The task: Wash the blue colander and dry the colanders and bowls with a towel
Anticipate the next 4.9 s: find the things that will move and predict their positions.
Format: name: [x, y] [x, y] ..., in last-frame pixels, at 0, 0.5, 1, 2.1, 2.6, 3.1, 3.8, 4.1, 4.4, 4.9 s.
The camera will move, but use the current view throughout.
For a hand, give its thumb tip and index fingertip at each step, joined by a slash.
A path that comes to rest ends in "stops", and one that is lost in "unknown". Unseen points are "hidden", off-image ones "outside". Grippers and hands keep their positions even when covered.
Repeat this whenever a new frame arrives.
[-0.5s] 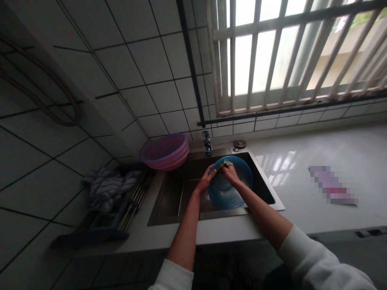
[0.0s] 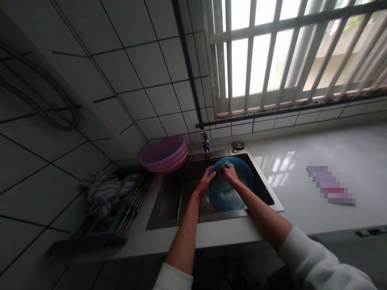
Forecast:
blue plastic colander: [230, 184] [228, 184] [229, 184] [230, 181] [229, 182] [228, 185] [232, 182] [226, 175] [231, 181] [229, 183]
small green dishcloth: [227, 165] [222, 167] [221, 167] [227, 166] [225, 165] [219, 170] [228, 162] [217, 171] [227, 163] [218, 170]
right hand: [219, 170]/[218, 171] [218, 171]/[217, 172] [217, 172]/[216, 172] [221, 168]/[220, 169] [220, 168]/[219, 169] [215, 175]/[215, 175] [223, 164]/[223, 165] [213, 176]/[214, 177] [221, 165]/[221, 167] [214, 176]/[212, 176]

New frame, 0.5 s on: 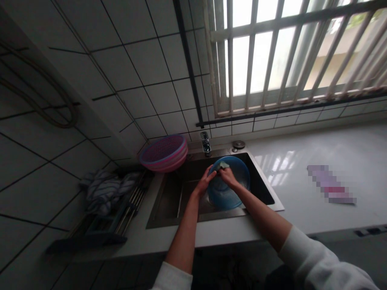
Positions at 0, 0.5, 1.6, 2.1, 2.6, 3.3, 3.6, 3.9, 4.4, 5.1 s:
blue plastic colander: [229, 183] [229, 182] [230, 180] [230, 181] [228, 184] [233, 181] [226, 174] [232, 179] [229, 182] [226, 183]
right hand: [218, 170]/[217, 171] [217, 170]/[216, 171] [221, 167]/[221, 168] [221, 167]/[220, 168] [216, 173]/[215, 174] [223, 163]/[223, 164] [213, 175]/[214, 176] [221, 164]/[221, 166] [214, 175]/[212, 175] [218, 172]/[217, 173]

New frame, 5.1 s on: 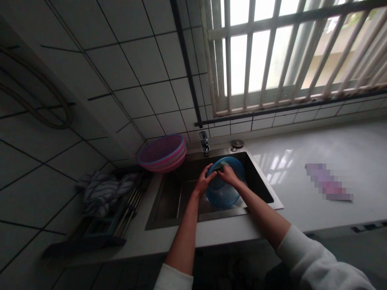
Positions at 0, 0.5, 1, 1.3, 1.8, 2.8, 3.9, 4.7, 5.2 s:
blue plastic colander: [225, 182] [214, 186] [217, 189] [211, 185] [212, 185] [214, 188] stops
small green dishcloth: [221, 165] [215, 166] [214, 168] [229, 163] [227, 163] [224, 163] [220, 166] [215, 167] [214, 169]
left hand: [216, 172]/[213, 164] [213, 175]/[209, 166] [205, 173]/[210, 168] [196, 173]/[196, 168] [197, 172]/[197, 168] [200, 173]/[201, 169] [205, 175]/[206, 170] stops
right hand: [217, 172]/[217, 172] [216, 172]/[211, 170] [218, 172]/[215, 173] [227, 168]/[226, 170] [226, 168]/[224, 171] [225, 169]/[221, 171] [219, 172]/[216, 172] stops

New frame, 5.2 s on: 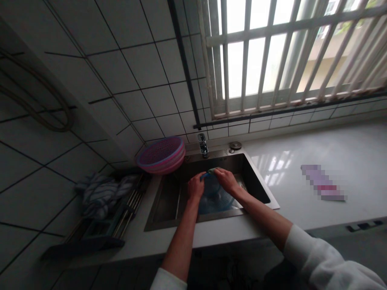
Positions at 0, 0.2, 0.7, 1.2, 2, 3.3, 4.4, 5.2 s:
blue plastic colander: [215, 192] [213, 190] [213, 190] [216, 192] [216, 193] [214, 184] [213, 185] [216, 192]
small green dishcloth: [213, 171] [222, 166] [220, 166] [215, 168] [210, 174] [227, 165] [218, 165] [218, 169]
left hand: [205, 177]/[206, 171] [200, 175]/[200, 171] [201, 175]/[201, 171] [203, 175]/[204, 171] [206, 178]/[208, 174] [197, 173]/[197, 170] [201, 174]/[202, 169] [204, 177]/[205, 174]
right hand: [218, 174]/[214, 175] [221, 170]/[219, 172] [218, 171]/[218, 174] [219, 171]/[216, 172] [216, 176]/[212, 178] [227, 167]/[225, 168] [222, 169]/[219, 171] [220, 173]/[217, 175]

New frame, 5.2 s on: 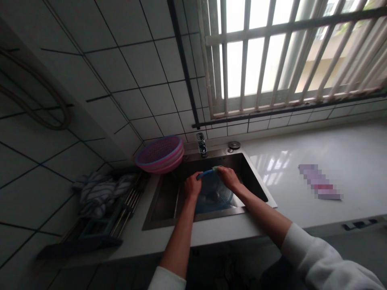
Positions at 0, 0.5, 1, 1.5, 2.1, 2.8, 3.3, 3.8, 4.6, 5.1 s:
blue plastic colander: [214, 192] [214, 190] [213, 190] [213, 189] [213, 183] [215, 188] [215, 188] [215, 187] [216, 191] [217, 188]
small green dishcloth: [216, 168] [218, 167] [217, 168] [219, 167] [225, 162] [221, 165] [221, 164] [224, 164] [212, 171] [223, 165]
left hand: [203, 176]/[203, 173] [202, 175]/[203, 172] [202, 176]/[202, 172] [201, 175]/[201, 171] [197, 173]/[196, 169] [201, 173]/[201, 171] [200, 173]/[199, 171] [197, 173]/[196, 171] [205, 175]/[207, 173] [201, 176]/[197, 167]
right hand: [218, 173]/[216, 175] [220, 172]/[216, 173] [219, 172]/[217, 175] [220, 170]/[219, 173] [226, 164]/[224, 166] [222, 168]/[220, 171] [222, 169]/[220, 171] [224, 167]/[222, 169] [217, 174]/[214, 176] [225, 169]/[223, 169]

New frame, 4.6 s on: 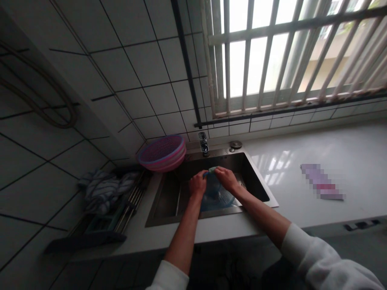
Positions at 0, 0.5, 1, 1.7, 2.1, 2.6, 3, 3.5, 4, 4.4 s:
blue plastic colander: [217, 190] [218, 187] [216, 187] [214, 187] [212, 182] [216, 186] [208, 176] [193, 191] [206, 183] hidden
small green dishcloth: [213, 170] [224, 164] [221, 164] [222, 165] [226, 163] [220, 163] [230, 165] [210, 188] [225, 166] [207, 168]
left hand: [206, 174]/[208, 172] [202, 175]/[198, 166] [200, 173]/[201, 169] [198, 174]/[199, 170] [194, 173]/[194, 169] [200, 172]/[201, 169] [190, 172]/[188, 167] [199, 173]/[195, 171] [202, 173]/[201, 169] unknown
right hand: [218, 173]/[215, 176] [225, 168]/[223, 169] [222, 169]/[221, 170] [222, 169]/[221, 170] [225, 167]/[225, 167] [222, 167]/[221, 168] [227, 167]/[227, 166] [209, 185]/[208, 186] [229, 156]/[226, 165] [206, 183]/[208, 185]

